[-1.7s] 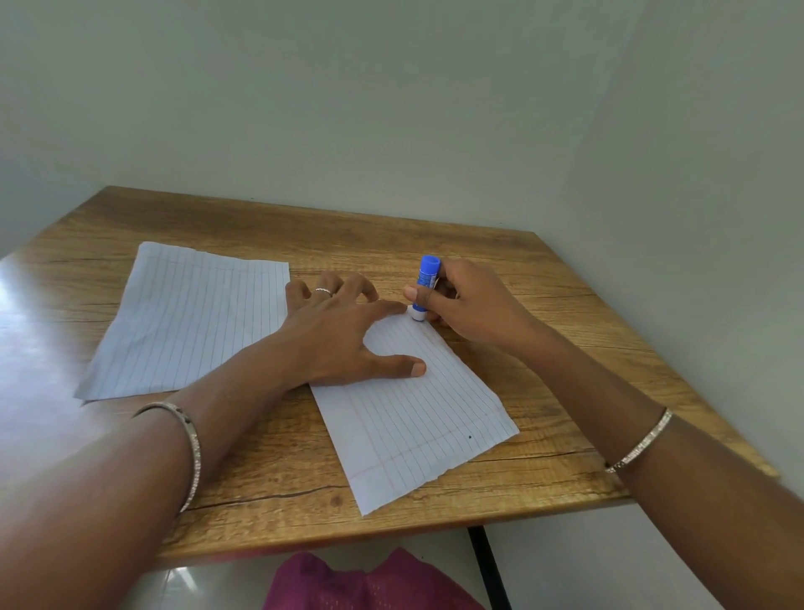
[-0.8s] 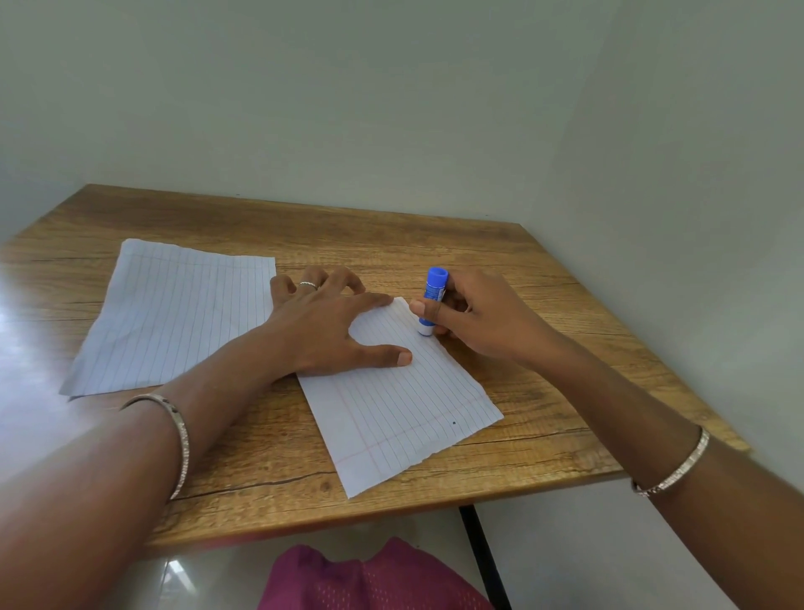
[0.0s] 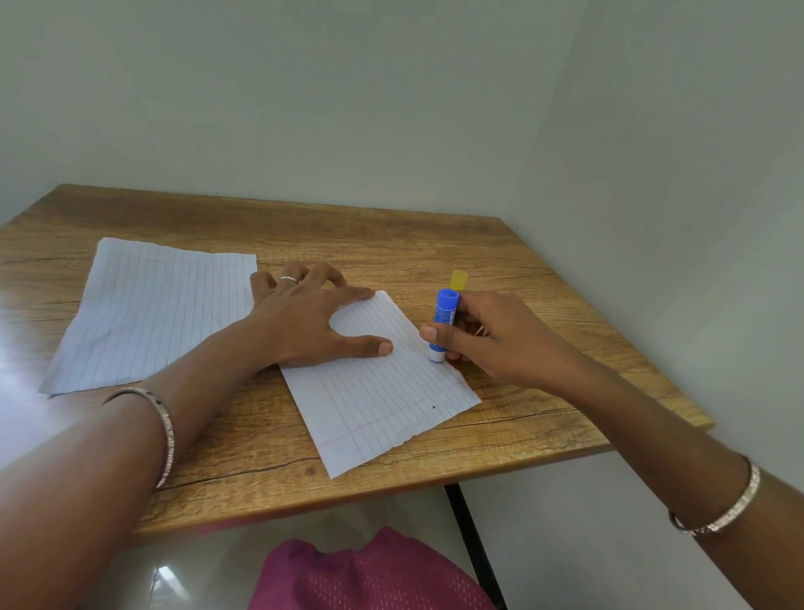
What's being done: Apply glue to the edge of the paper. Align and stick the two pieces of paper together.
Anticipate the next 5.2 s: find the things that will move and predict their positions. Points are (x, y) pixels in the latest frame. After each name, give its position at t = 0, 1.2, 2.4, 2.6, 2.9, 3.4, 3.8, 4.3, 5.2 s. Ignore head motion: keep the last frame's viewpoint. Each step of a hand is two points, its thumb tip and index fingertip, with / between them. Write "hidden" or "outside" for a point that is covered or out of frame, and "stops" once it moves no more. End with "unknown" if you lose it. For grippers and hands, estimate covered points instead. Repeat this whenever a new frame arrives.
blue glue stick: (442, 325) (535, 350) (487, 294) (487, 292) (482, 282) stops
lined paper sheet: (157, 314) (157, 314) (157, 314) (157, 314) (157, 314) (157, 314) (177, 311) (163, 277) (434, 294)
left hand: (388, 337)/(372, 286) (389, 338)/(371, 284) (387, 334)/(356, 259) (389, 334)/(357, 258) (392, 335)/(362, 252) (241, 239)/(239, 239) (124, 242)/(85, 263) (92, 160)/(98, 169) (285, 250)/(292, 256)
right hand: (422, 326)/(441, 337) (522, 334)/(512, 350) (465, 310)/(482, 291) (465, 325)/(487, 290) (446, 337)/(446, 329) (395, 368)/(393, 344) (361, 355)/(355, 351) (365, 338)/(358, 337) (463, 272)/(456, 263)

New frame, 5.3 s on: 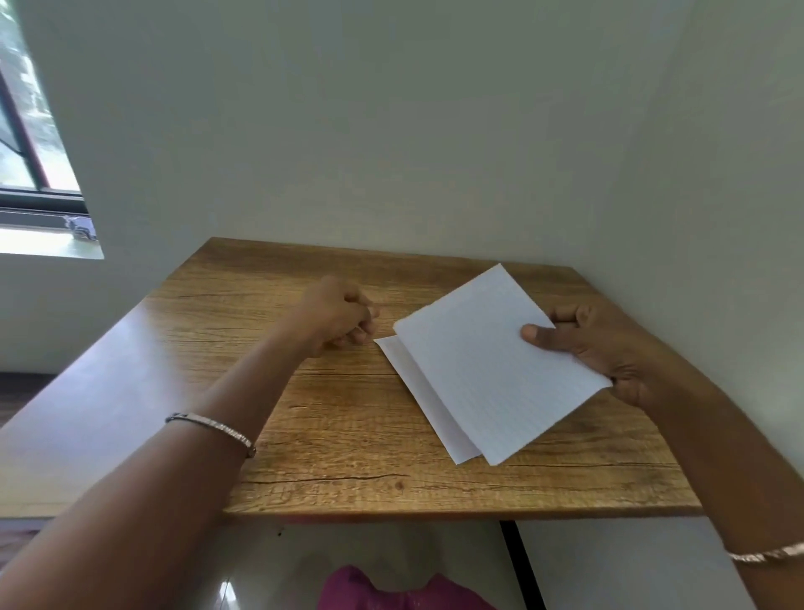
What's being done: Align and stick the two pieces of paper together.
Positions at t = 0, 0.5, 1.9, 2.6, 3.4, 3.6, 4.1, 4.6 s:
lined paper sheet: (496, 361) (466, 366) (467, 373) (463, 374) (466, 373) (466, 373) (470, 370) (463, 381)
left hand: (371, 314)/(376, 317) (375, 318)/(377, 320) (391, 323)/(380, 327) (388, 325)/(383, 324) (423, 354)/(400, 321) (422, 360)/(398, 329) (433, 389)/(395, 329) (439, 416)/(396, 325)
right hand: (523, 336)/(519, 326) (488, 336)/(487, 328) (490, 342)/(490, 332) (490, 342)/(491, 336) (492, 343)/(490, 334) (491, 343)/(490, 334) (509, 379)/(522, 339) (524, 407)/(516, 388)

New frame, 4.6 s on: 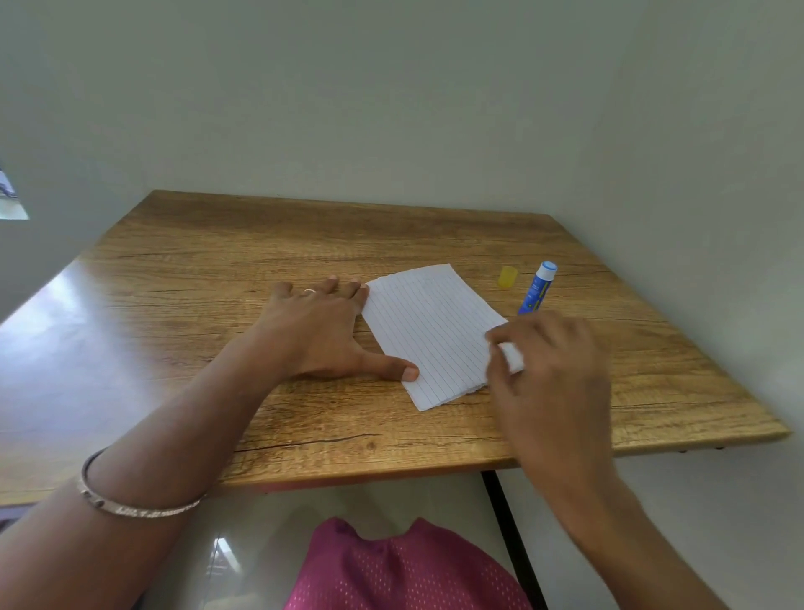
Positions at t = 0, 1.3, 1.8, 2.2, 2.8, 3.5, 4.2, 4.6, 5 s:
lined paper sheet: (437, 335) (436, 349) (441, 343) (428, 341) (414, 331) (418, 349) (405, 343) (404, 331) (384, 296)
left hand: (412, 372)/(365, 279) (375, 301)/(355, 292) (384, 271)/(369, 253) (371, 257)/(365, 257) (349, 244)/(349, 241) (374, 258)/(369, 264) (383, 248)/(382, 250) (390, 239)/(388, 238) (350, 210)/(346, 217)
right hand: (500, 358)/(492, 339) (496, 396)/(487, 388) (402, 255)/(400, 231) (392, 242)/(401, 248) (430, 240)/(437, 233) (422, 244)/(427, 244) (415, 263)/(418, 260) (412, 261)/(418, 268) (422, 245)/(428, 256)

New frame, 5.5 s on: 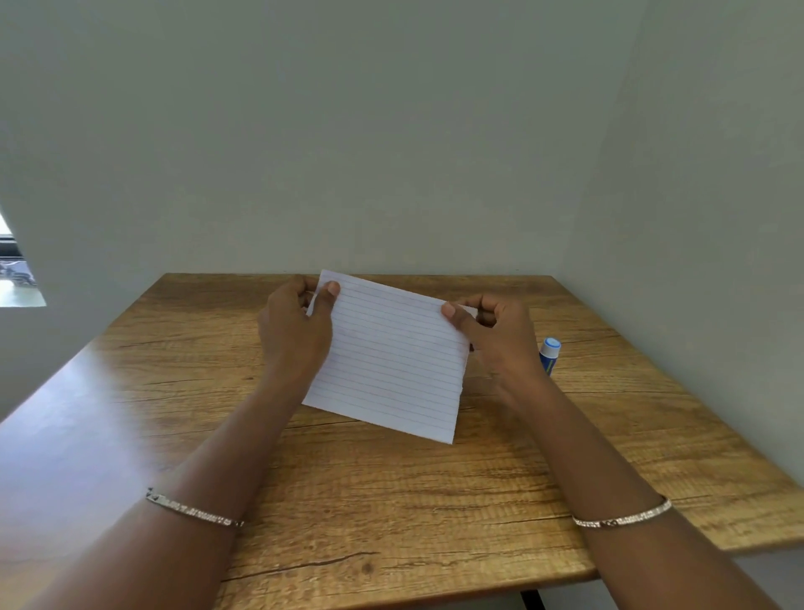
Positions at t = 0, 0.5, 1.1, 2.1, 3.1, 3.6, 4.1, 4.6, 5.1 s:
lined paper sheet: (389, 356) (386, 339) (384, 321) (365, 338) (378, 411) (378, 398) (379, 392) (373, 378) (377, 364)
left hand: (329, 277)/(326, 289) (317, 275)/(318, 287) (307, 276)/(306, 289) (374, 271)/(361, 239) (403, 288)/(408, 290) (379, 278)/(379, 281) (354, 270)/(362, 280) (327, 266)/(341, 279) (315, 266)/(328, 291)
right hand: (445, 306)/(449, 310) (437, 312)/(442, 305) (453, 301)/(446, 317) (438, 305)/(433, 314) (417, 306)/(417, 308) (423, 314)/(426, 319) (430, 313)/(430, 314) (444, 304)/(443, 308) (435, 310)/(432, 313)

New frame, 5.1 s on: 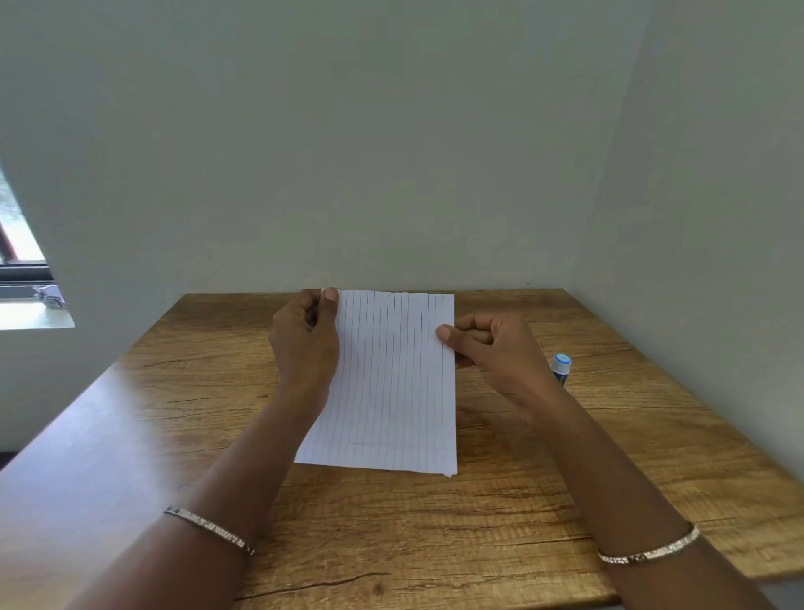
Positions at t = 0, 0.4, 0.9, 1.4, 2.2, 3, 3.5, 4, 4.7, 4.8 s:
lined paper sheet: (387, 381) (390, 374) (387, 365) (390, 359) (394, 363) (400, 384) (393, 380) (381, 391) (371, 378) (376, 378)
left hand: (326, 286)/(339, 310) (324, 286)/(333, 319) (309, 289)/(324, 315) (301, 294)/(317, 319) (403, 305)/(401, 263) (396, 306)/(390, 310) (380, 294)/(378, 309) (384, 297)/(386, 308) (362, 284)/(363, 299) (365, 286)/(365, 301)
right hand: (443, 327)/(441, 330) (442, 329)/(439, 340) (435, 348)/(434, 345) (440, 343)/(441, 349) (436, 331)/(432, 333) (455, 305)/(451, 315) (446, 318)/(454, 338) (425, 332)/(426, 330) (434, 333)/(438, 341) (437, 331)/(441, 342)

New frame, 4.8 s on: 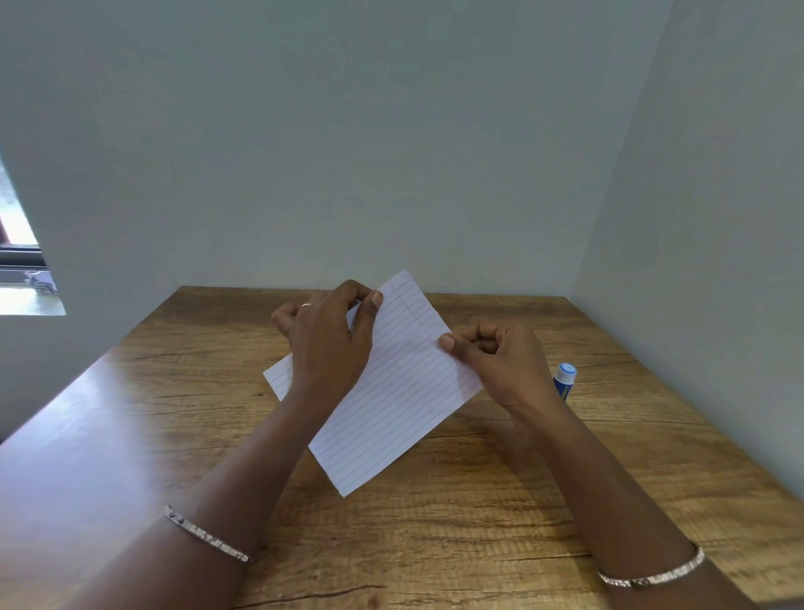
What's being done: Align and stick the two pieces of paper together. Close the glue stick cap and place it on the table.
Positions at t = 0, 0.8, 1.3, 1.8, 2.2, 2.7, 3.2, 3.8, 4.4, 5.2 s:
blue glue stick: (563, 382) (563, 382) (563, 382) (563, 382) (563, 382) (563, 382) (563, 382) (558, 390) (432, 334) (414, 331)
lined paper sheet: (377, 381) (388, 365) (391, 357) (382, 349) (370, 365) (372, 393) (384, 399) stops
left hand: (369, 286)/(368, 301) (334, 280)/(343, 303) (329, 280)/(342, 302) (316, 290)/(333, 303) (309, 309)/(318, 334) (352, 359)/(323, 329) (384, 371)/(372, 343) (412, 348)/(404, 346) (410, 316)/(433, 326) (413, 322)/(419, 319)
right hand: (441, 335)/(444, 347) (460, 322)/(455, 335) (442, 335)/(439, 337) (427, 371)/(427, 359) (421, 404)/(418, 372) (414, 434)/(424, 373) (428, 359)/(431, 339) (533, 411)/(548, 390) (435, 339)/(422, 344) (437, 349)/(416, 354)

